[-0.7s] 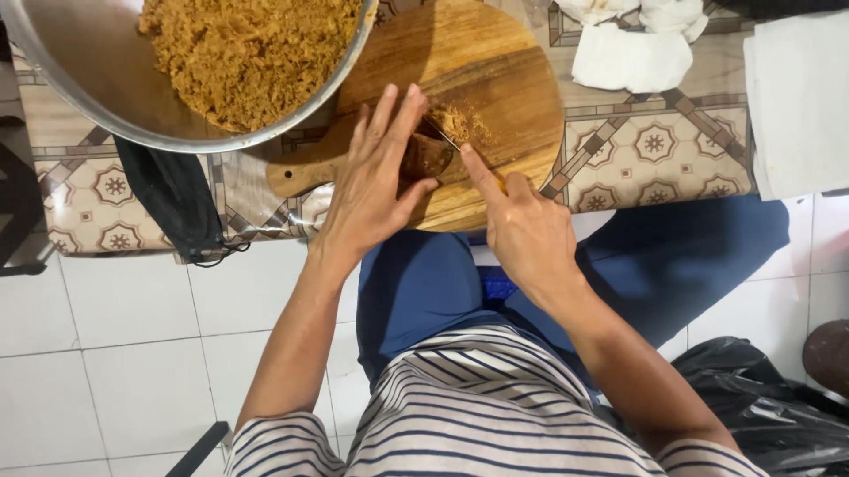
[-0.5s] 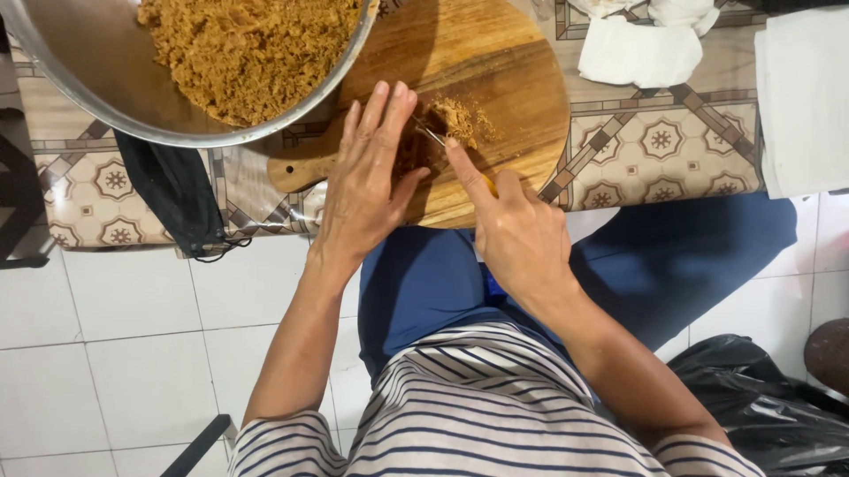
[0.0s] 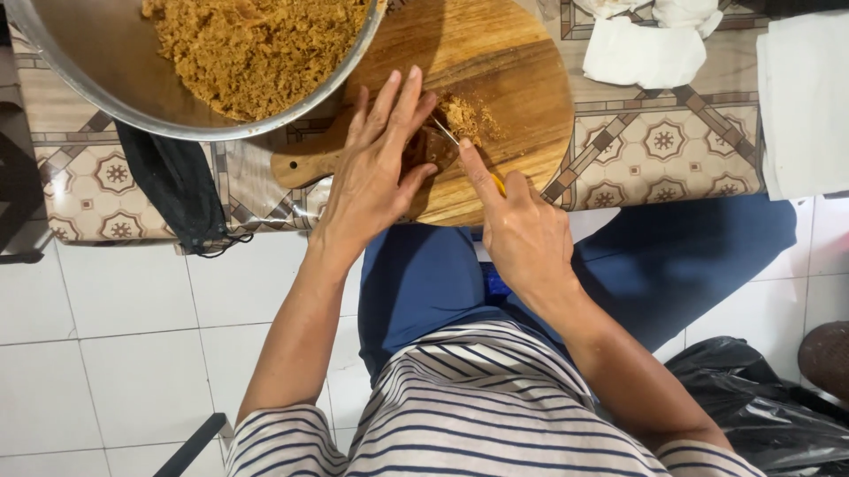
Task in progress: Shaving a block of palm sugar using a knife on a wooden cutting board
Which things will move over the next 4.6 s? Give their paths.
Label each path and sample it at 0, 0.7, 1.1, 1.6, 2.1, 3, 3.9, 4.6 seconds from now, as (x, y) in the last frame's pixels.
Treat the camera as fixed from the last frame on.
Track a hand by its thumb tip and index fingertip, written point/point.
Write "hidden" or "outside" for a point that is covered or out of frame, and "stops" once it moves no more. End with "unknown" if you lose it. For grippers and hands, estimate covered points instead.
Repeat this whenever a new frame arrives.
left hand: (438, 165)/(414, 77) (436, 167)/(410, 69) (429, 161)/(397, 62) (429, 164)/(423, 59) (414, 158)/(413, 70) (410, 160)/(410, 78) (420, 171)/(401, 75) (423, 173)/(413, 78)

